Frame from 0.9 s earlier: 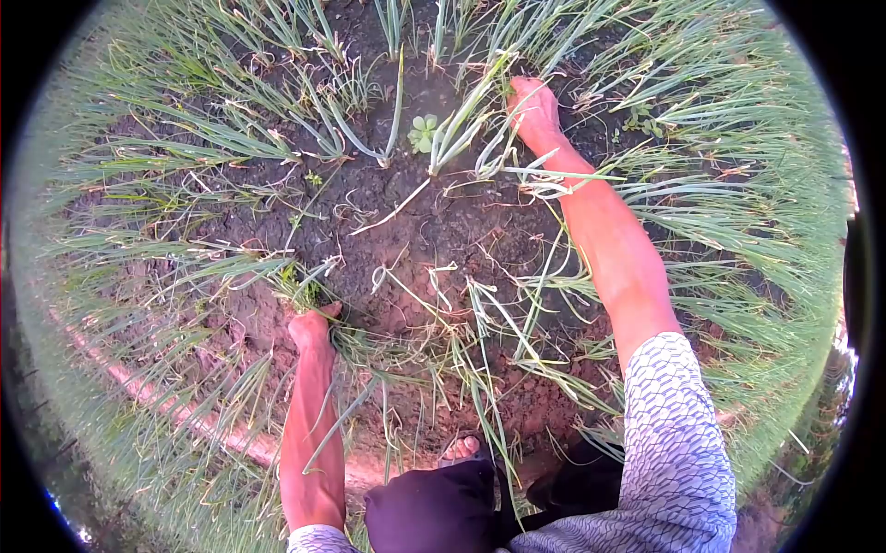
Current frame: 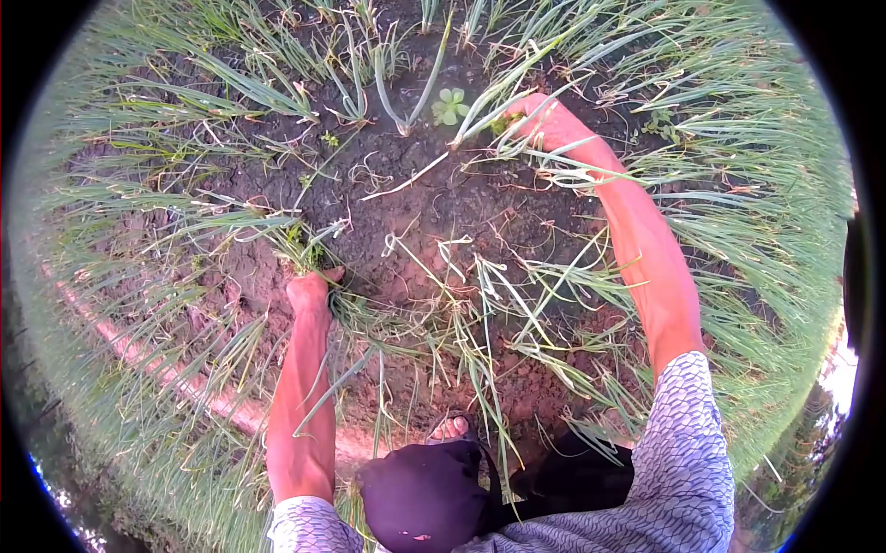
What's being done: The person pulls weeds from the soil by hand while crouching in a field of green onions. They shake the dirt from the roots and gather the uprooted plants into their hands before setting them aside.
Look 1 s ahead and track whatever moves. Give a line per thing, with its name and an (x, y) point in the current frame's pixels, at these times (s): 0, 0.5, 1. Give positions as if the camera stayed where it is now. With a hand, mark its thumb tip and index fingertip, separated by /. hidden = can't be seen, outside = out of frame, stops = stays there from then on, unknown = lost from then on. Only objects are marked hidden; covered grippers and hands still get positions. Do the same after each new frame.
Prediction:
small broad-leaved weed: (450, 106) (422, 116) (656, 94)
small tuft of weeds: (501, 124) (437, 116) (659, 96)
right hand: (510, 131)/(506, 125) (441, 127)/(433, 122) (656, 64)/(644, 70)

